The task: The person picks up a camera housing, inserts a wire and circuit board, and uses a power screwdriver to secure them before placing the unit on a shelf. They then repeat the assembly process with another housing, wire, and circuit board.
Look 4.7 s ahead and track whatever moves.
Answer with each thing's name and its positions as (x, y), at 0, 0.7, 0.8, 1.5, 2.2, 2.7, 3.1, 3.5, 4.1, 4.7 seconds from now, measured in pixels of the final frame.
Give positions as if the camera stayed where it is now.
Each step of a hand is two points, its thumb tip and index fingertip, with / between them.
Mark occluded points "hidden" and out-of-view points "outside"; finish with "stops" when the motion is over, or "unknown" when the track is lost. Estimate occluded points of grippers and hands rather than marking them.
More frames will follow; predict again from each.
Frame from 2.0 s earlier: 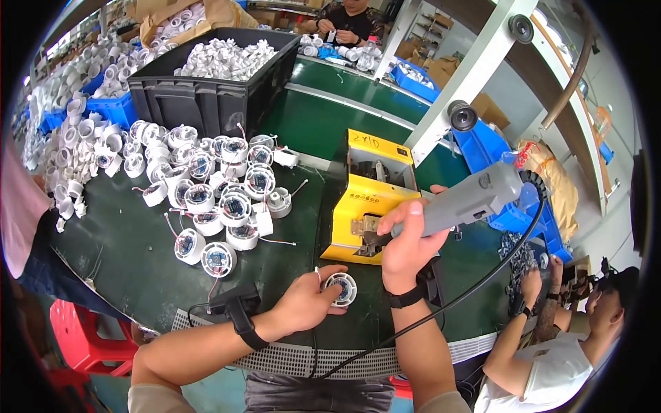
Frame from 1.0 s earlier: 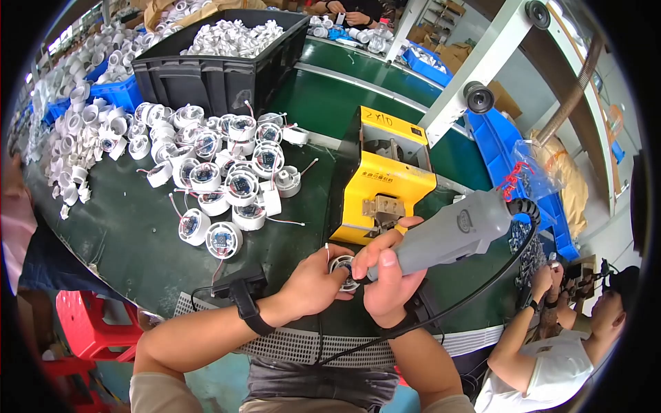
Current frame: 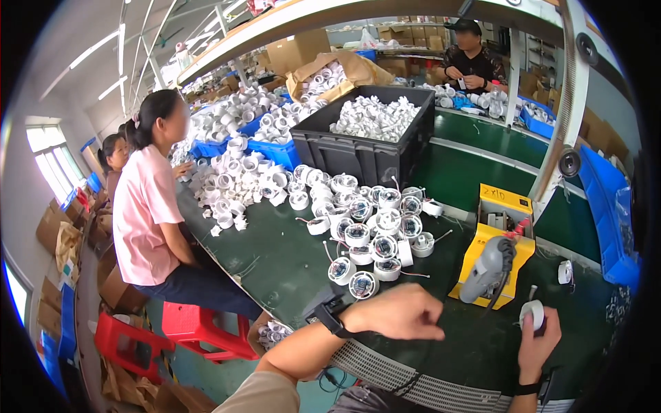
grey power screwdriver: (487, 268) (487, 268) (487, 268) (487, 268) (487, 268) (487, 268) (487, 268) (487, 268) (469, 238) (557, 240)
white round camera housing with wired board: (532, 315) (459, 345) (458, 345) (461, 328) (466, 327) (474, 328) (474, 331) (475, 333) (453, 335) (458, 319)
left hand: (437, 331)/(426, 322) (447, 369)/(475, 322) (443, 373)/(473, 313) (449, 348)/(468, 315) (453, 322)/(466, 315) (459, 336)/(479, 311) (460, 340)/(481, 311) (461, 342)/(481, 307) (454, 325)/(464, 312) (458, 323)/(467, 309)
right hand: (526, 321)/(535, 315) (474, 338)/(472, 325) (471, 341)/(465, 332) (476, 337)/(469, 335) (470, 339)/(477, 335) (473, 340)/(475, 328) (469, 344)/(476, 333) (468, 341)/(481, 327) (439, 276)/(471, 237) (537, 242)/(546, 220)

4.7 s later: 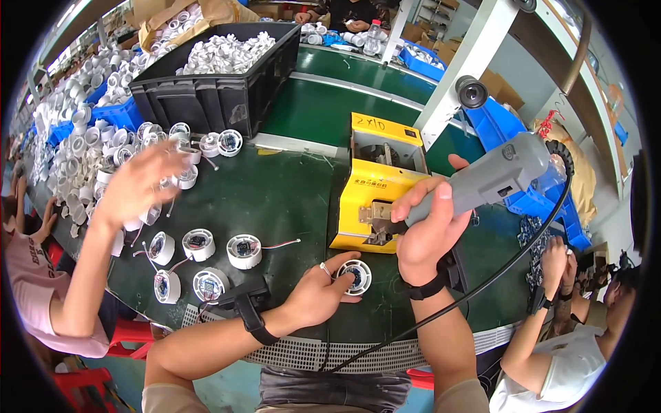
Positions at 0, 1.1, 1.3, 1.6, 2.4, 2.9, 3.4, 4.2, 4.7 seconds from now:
grey power screwdriver: (483, 182) (457, 238) (445, 237) (413, 239) (319, 180) stops
white round camera housing with wired board: (353, 277) (351, 275) (349, 275) (341, 283) hidden hidden (212, 166) stops
white round camera housing with wired board: hidden hidden hidden (501, 223) (476, 221) (411, 310) (369, 280) (375, 283) (378, 273)
left hand: (354, 276)/(360, 258) (351, 272)/(357, 258) (350, 271)/(357, 258) (346, 266)/(354, 256) (271, 270)/(265, 268) (353, 270)/(365, 259) (345, 280)/(354, 247) (342, 262)/(358, 253) (339, 257)/(356, 250)
right hand: (443, 181)/(449, 156) (403, 251)/(412, 214) (390, 253)/(401, 218) (364, 259)/(373, 229) (453, 217)/(468, 213) (347, 307)/(373, 266) (369, 282)/(362, 271) (373, 281)/(369, 297) (386, 274)/(391, 266)

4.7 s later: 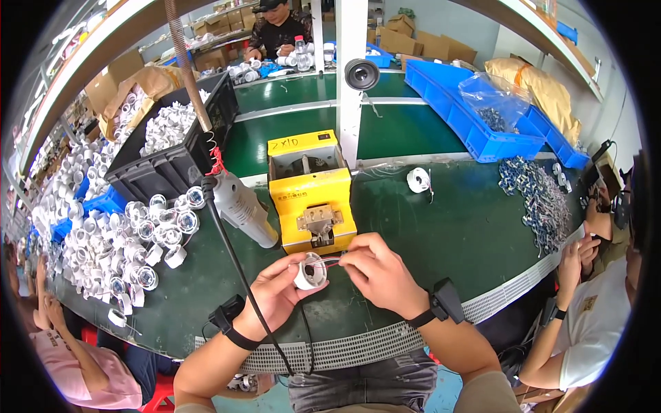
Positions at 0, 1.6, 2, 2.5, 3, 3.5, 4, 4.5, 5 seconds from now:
grey power screwdriver: (243, 208) (278, 193) (374, 159) (364, 159) (376, 180) (349, 213) (324, 221) (248, 210) (248, 210)
white round camera housing with wired board: (311, 272) (306, 293) (309, 277) (311, 276) (312, 276) (308, 277) (305, 281) (197, 222) (200, 220)
white round camera housing with wired board: (418, 180) (418, 180) (418, 180) (418, 180) (418, 180) (418, 180) (418, 180) (415, 177) (315, 268)
left hand: (294, 267)/(309, 257) (309, 274)/(319, 263) (316, 273)/(324, 262) (317, 272)/(324, 259) (317, 270)/(324, 258) (315, 269)/(325, 260) (311, 270)/(321, 262) (200, 236)/(187, 223) (281, 292)/(300, 274)
right hand: (347, 270)/(347, 261) (253, 232)/(271, 190) (346, 172)/(359, 143) (337, 175)/(344, 152) (344, 199)/(350, 171) (320, 238)/(327, 204) (296, 255)/(302, 222) (400, 176)/(423, 166) (312, 278)/(319, 248)

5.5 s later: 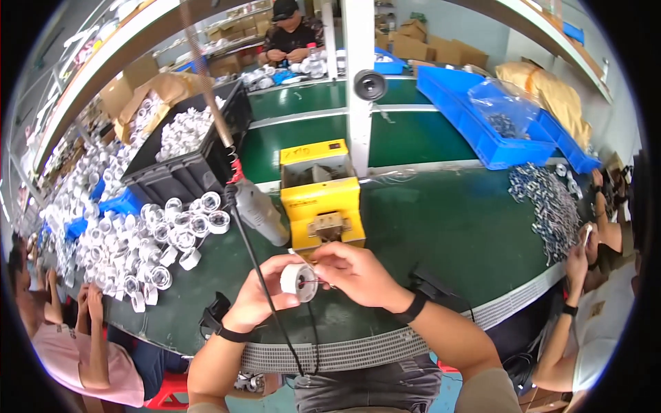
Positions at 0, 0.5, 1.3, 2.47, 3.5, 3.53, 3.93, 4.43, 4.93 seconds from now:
grey power screwdriver: (259, 212) (259, 212) (259, 212) (259, 212) (259, 212) (259, 212) (259, 212) (333, 186) (346, 175)
white round camera housing with wired board: (299, 282) (290, 289) (301, 280) (301, 278) (304, 281) (304, 281) (312, 280) (322, 282) (326, 288)
left hand: (300, 304)/(300, 258) (274, 265)/(305, 263) (282, 259)/(310, 260) (285, 279)/(299, 254) (297, 281)/(307, 249) (296, 282)/(306, 249) (311, 277)/(319, 256) (321, 281)/(328, 267) (326, 286)/(332, 273)
right hand: (319, 273)/(314, 257) (326, 276)/(317, 277) (321, 292)/(333, 290) (320, 279)/(307, 269) (315, 284)/(315, 272) (315, 282)/(315, 268) (318, 270)/(317, 256) (306, 208)/(329, 158) (337, 181)/(353, 150)

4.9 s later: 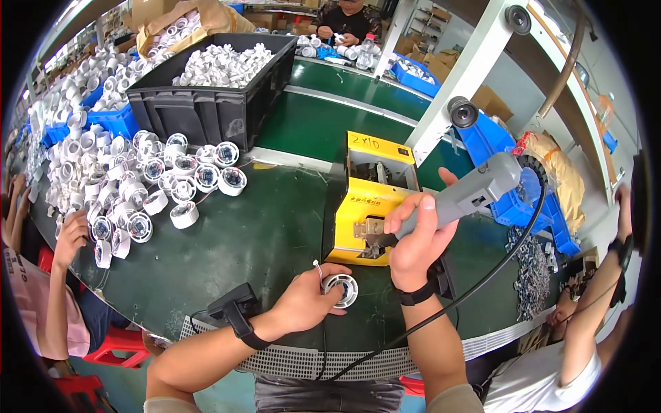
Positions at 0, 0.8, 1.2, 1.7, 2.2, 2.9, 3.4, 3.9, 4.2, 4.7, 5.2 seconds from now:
grey power screwdriver: (460, 199) (437, 245) (426, 251) (402, 250) (344, 217) stops
white round camera housing with wired board: (340, 290) (338, 283) (337, 283) (320, 287) (210, 184) (222, 193) stops
black smartphone: hidden hidden hidden hidden hidden hidden hidden hidden hidden outside (429, 244)
left hand: (342, 288)/(349, 275) (341, 279)/(344, 269) (340, 279)/(343, 270) (328, 274)/(332, 268) (232, 200)/(210, 165) (389, 399)/(394, 384) (390, 396)/(388, 379) (392, 409)/(390, 384) (374, 412)/(382, 402) (382, 411)/(394, 399) (287, 412)/(301, 389)
right hand: (427, 195)/(440, 170) (392, 255)/(403, 217) (382, 262)/(394, 224) (349, 261)/(362, 230) (382, 347)/(405, 326) outside/(378, 409) outside/(382, 412) outside/(378, 409) outside outside (420, 262)/(436, 231)

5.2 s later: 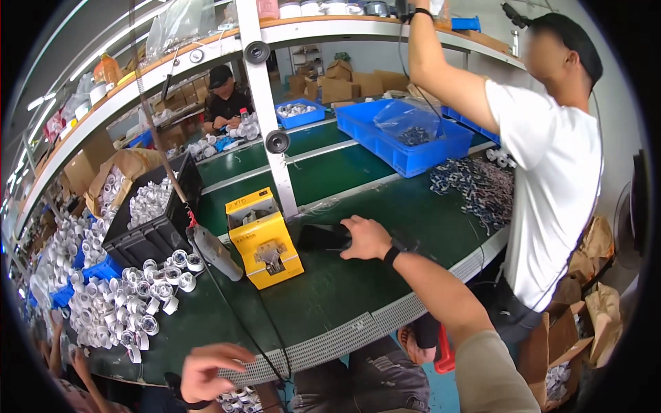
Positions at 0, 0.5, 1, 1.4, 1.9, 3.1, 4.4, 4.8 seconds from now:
grey power screwdriver: (215, 253) (215, 253) (215, 253) (215, 253) (215, 253) (222, 269) (250, 281) (249, 280)
black smartphone: (324, 239) (313, 224) stops
left hand: (242, 382)/(250, 367) (202, 300)/(200, 292) (216, 300)/(217, 297) (218, 285)/(221, 283) (223, 283)/(225, 280) (260, 302)/(248, 289) (283, 316)/(280, 307) (287, 318)/(283, 308)
right hand: (348, 254)/(347, 224) (338, 238)/(326, 210) (335, 236)/(340, 204) (334, 233)/(347, 205) (340, 245)/(349, 227) (264, 301)/(263, 259) (262, 308)/(259, 269) (262, 308)/(260, 268)

